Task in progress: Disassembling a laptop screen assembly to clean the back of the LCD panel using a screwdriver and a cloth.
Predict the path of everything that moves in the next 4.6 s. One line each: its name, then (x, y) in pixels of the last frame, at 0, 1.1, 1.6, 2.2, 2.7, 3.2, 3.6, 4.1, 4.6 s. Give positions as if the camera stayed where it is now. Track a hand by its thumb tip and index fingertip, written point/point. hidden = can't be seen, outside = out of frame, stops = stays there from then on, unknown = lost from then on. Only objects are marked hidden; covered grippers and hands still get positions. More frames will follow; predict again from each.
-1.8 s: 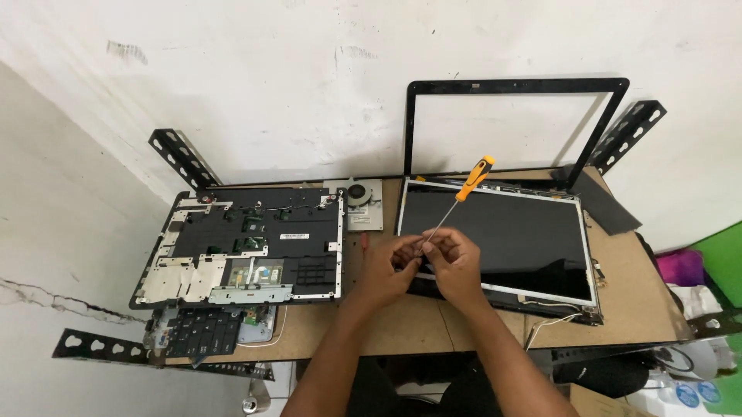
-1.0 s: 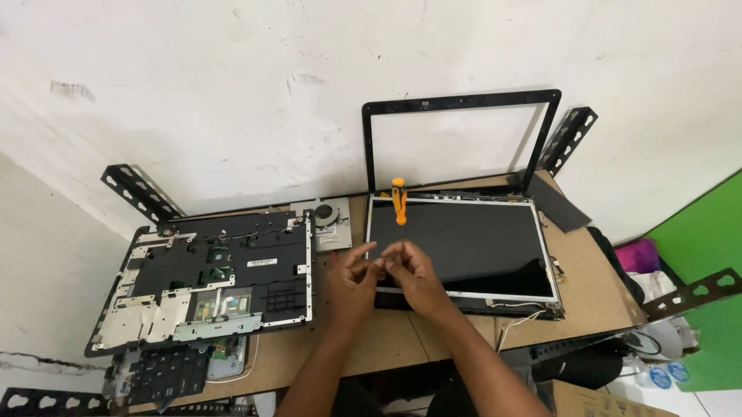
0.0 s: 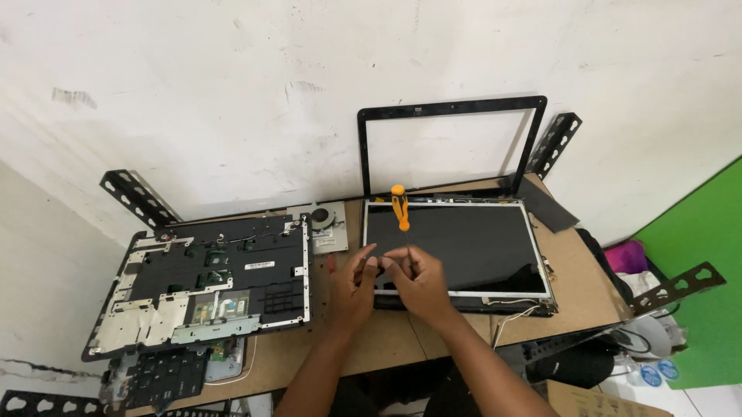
orange and black screwdriver: (403, 222) (547, 224) (584, 211) (607, 244) (601, 253) (601, 256) (593, 253) (594, 256) (589, 261)
left hand: (372, 258)/(377, 243) (386, 262)/(391, 254) (392, 265)/(395, 258) (401, 276)/(402, 271) (503, 297)/(504, 291) (566, 279)/(579, 262) (571, 267)/(584, 264) (574, 271)/(576, 271) (567, 279)/(572, 275)
right hand: (385, 261)/(384, 257) (562, 260)/(553, 254) (583, 247)/(570, 245) (566, 264)/(550, 270) (564, 274)/(550, 283) (566, 273)/(556, 287) (563, 274)/(551, 283) (561, 277)/(572, 286) (559, 282)/(567, 287)

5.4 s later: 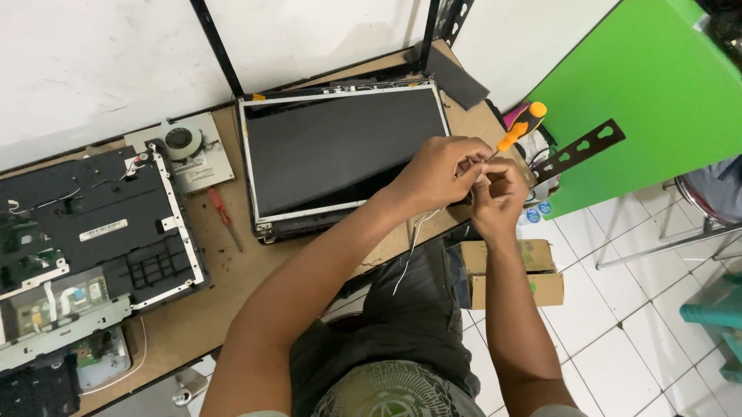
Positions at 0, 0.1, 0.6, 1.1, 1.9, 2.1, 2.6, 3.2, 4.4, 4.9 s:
orange and black screwdriver: (507, 142) (505, 143) (501, 154) (510, 154) (506, 145) (506, 148) (501, 144) (511, 148) (516, 126) (513, 111)
left hand: (484, 166)/(489, 159) (484, 166)/(489, 162) (488, 166)/(487, 169) (488, 166)/(482, 169) (479, 162)/(489, 163) (481, 161)/(480, 163) (488, 157)/(492, 150) (492, 160)/(496, 153) (487, 138)/(486, 134) (481, 119)/(477, 116)
right hand: (480, 165)/(481, 167) (480, 166)/(481, 169) (478, 166)/(475, 176) (475, 169)/(467, 177) (468, 167)/(471, 164) (469, 169)/(468, 167) (466, 167)/(469, 165) (468, 169)/(471, 164) (460, 179)/(465, 169) (479, 144)/(485, 137)

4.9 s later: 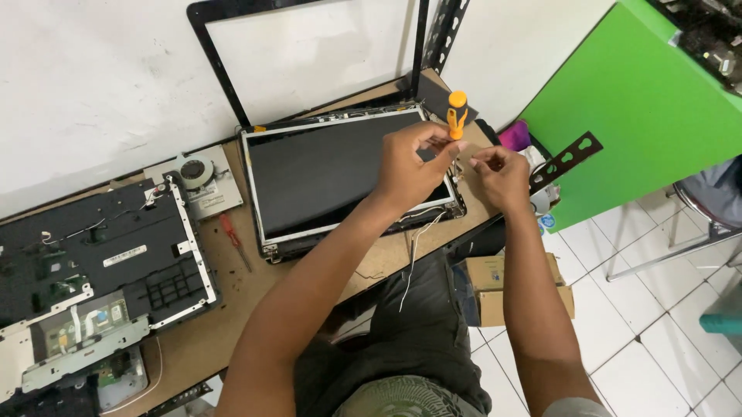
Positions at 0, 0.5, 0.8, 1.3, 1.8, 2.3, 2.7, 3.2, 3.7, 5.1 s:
orange and black screwdriver: (456, 132) (452, 133) (451, 135) (451, 112) (453, 121) (451, 127) (450, 130) (443, 141) stops
left hand: (462, 139)/(459, 137) (460, 143)/(456, 139) (459, 145)/(455, 141) (455, 155)/(446, 136) (305, 161)/(275, 148) (294, 165)/(269, 148) (294, 164)/(270, 149) (292, 163)/(265, 145) (284, 161)/(258, 144) (283, 160)/(262, 150)
right hand: (470, 161)/(475, 155) (464, 153)/(461, 147) (472, 157)/(466, 148) (467, 150)/(463, 157) (481, 149)/(479, 150) (475, 149)/(481, 146) (457, 131)/(460, 126) (409, 112)/(408, 109) (386, 123)/(385, 117) (353, 90)/(371, 115)

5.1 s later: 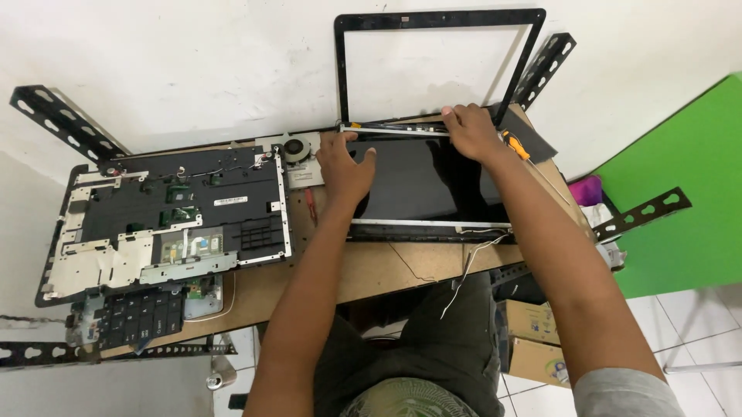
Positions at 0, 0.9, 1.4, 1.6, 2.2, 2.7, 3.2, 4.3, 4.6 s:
laptop LCD panel: (427, 178) (427, 178) (421, 175) (422, 171) (431, 158) (441, 156) (450, 145) stops
left hand: (371, 152)/(356, 140) (368, 148)/(354, 137) (352, 133)/(336, 124) (345, 127)/(325, 122) (349, 133)/(355, 148) (345, 132)/(360, 140) (361, 131)/(337, 122) (357, 153)/(364, 152) (354, 158)/(350, 153)
right hand: (445, 106)/(454, 131) (372, 124)/(377, 129) (361, 115)/(378, 127) (363, 109)/(379, 118) (425, 87)/(432, 77) (520, 176)/(520, 159) (544, 160)/(549, 148) (538, 184)/(535, 165) (525, 221)/(535, 164)

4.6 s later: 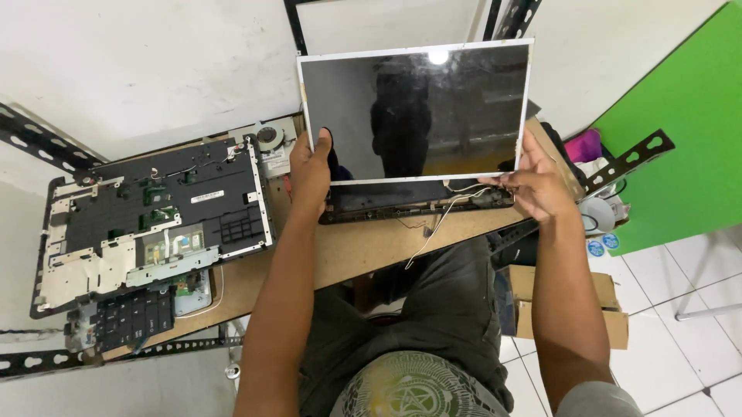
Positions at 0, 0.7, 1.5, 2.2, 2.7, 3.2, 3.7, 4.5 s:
laptop LCD panel: (416, 115) (415, 124) (412, 136) (407, 137) (410, 130) (436, 127) (432, 123) (427, 108)
left hand: (321, 137)/(319, 132) (332, 151)/(319, 129) (336, 156)/(320, 118) (307, 132)/(322, 135) (334, 168)/(332, 131) (345, 138)/(333, 123) (348, 130)/(336, 126) (325, 97)/(325, 113)
right hand: (503, 181)/(509, 120) (502, 180)/(515, 118) (502, 179)/(509, 132) (511, 142)/(513, 137) (528, 134)/(525, 131) (538, 117)/(549, 103) (538, 110)/(552, 96) (533, 81)/(534, 74)

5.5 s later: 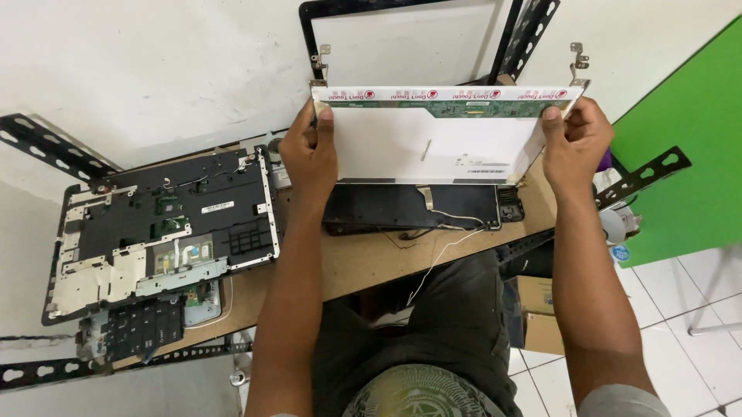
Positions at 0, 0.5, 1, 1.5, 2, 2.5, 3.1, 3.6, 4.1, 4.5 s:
laptop LCD panel: (435, 136) (429, 136) (432, 132) (429, 132) (421, 114) (424, 96) (432, 103) (455, 88) (464, 148) (451, 157)
left hand: (326, 110)/(328, 91) (313, 128)/(318, 111) (300, 139)/(300, 115) (315, 131)/(333, 127) (302, 131)/(319, 140) (302, 125)/(317, 119) (318, 120)/(328, 109) (325, 124)/(353, 106) (341, 140)/(395, 134) (383, 165)/(395, 145)
right hand: (552, 110)/(552, 102) (531, 142)/(533, 141) (521, 150)/(523, 141) (520, 149)/(525, 136) (522, 125)/(531, 105) (541, 121)/(524, 110) (539, 115)/(525, 100) (495, 127)/(493, 116) (530, 131)/(527, 129) (513, 116)/(491, 115)

